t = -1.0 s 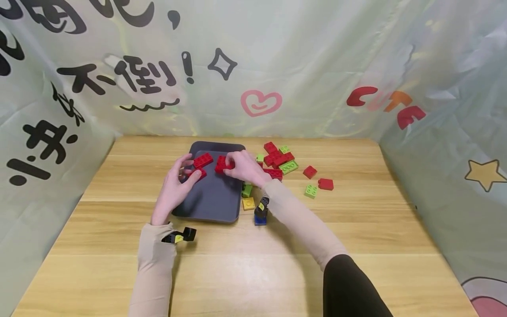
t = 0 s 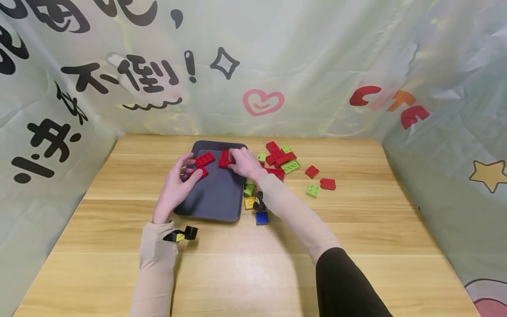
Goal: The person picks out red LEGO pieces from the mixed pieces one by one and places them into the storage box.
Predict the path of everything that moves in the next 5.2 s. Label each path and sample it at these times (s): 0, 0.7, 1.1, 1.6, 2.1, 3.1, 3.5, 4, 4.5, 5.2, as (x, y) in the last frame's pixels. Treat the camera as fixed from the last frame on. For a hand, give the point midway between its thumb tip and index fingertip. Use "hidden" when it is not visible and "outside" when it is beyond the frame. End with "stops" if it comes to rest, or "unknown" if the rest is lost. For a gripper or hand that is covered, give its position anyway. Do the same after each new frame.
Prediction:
right hand: (233, 165) (234, 164) (232, 159) (240, 148) (263, 148) (280, 169) (278, 171) (276, 171) (276, 172) (278, 165)

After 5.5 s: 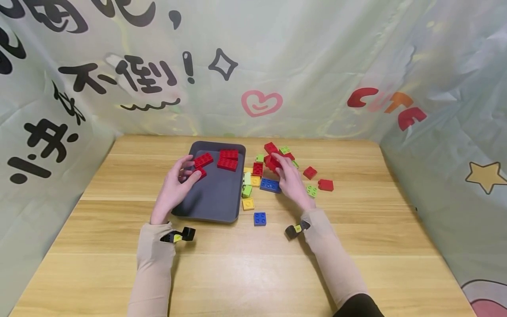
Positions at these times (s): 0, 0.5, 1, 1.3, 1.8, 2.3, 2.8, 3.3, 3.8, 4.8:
red 2x4 brick: (273, 164) (271, 164) (265, 165) (260, 167) (248, 167) (239, 167) (231, 168) (225, 172) stops
right hand: (278, 161) (281, 155) (269, 158) (265, 160) (251, 161) (247, 168) (237, 169) (230, 173) (230, 178) (231, 178)

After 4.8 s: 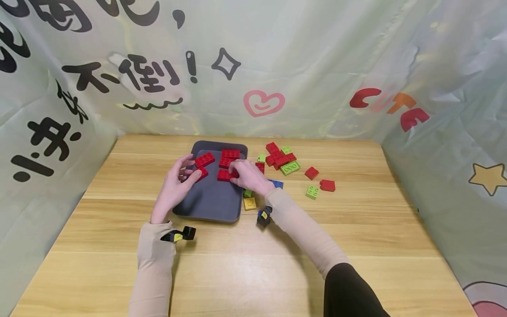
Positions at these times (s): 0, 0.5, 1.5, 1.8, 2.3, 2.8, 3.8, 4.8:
red sloped brick: (261, 167) (261, 167) (261, 167) (261, 167) (261, 167) (261, 167) hidden (246, 167)
left hand: (199, 164) (198, 163) (201, 164) (206, 166) (234, 171) (264, 173) (268, 165) (251, 159)
right hand: (233, 178) (234, 176) (248, 174) (279, 168) (299, 168) stops

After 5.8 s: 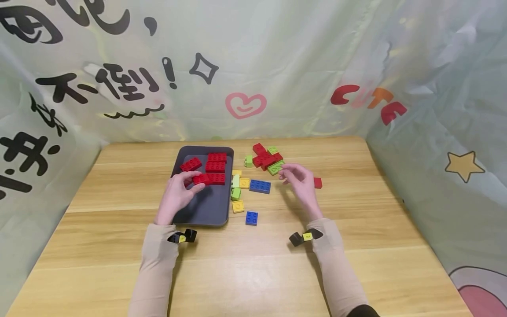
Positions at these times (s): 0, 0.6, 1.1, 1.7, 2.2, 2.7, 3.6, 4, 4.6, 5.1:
red sloped brick: (202, 180) (207, 190) (194, 193) (189, 191) stops
left hand: (205, 180) (208, 192) (195, 194) (187, 196) (185, 194) (184, 194) (185, 182) (183, 181) (186, 178) (187, 177)
right hand: (286, 169) (286, 171) (286, 170) (287, 171) (287, 171) (288, 170) (307, 174) (310, 175) stops

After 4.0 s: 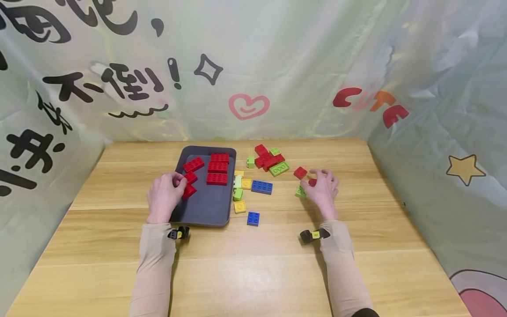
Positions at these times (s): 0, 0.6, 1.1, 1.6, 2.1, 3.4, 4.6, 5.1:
red curved brick: (313, 182) (314, 183) (314, 182) (315, 182) (315, 182) (316, 173) (241, 167) hidden
right hand: (312, 177) (312, 179) (313, 179) (315, 181) (316, 182) (316, 171) (242, 166) (211, 179)

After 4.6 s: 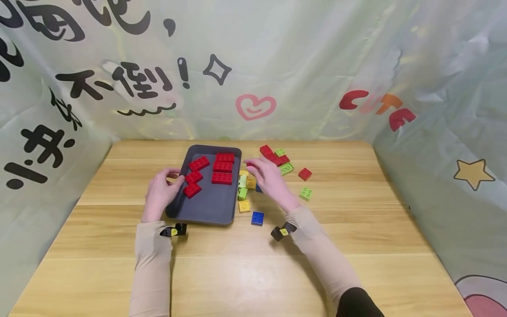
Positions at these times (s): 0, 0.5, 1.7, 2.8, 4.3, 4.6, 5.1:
red curved brick: (250, 166) hidden hidden hidden (222, 183) stops
right hand: (248, 165) (217, 178) (216, 191) (220, 187) (219, 183) (225, 182) (250, 177)

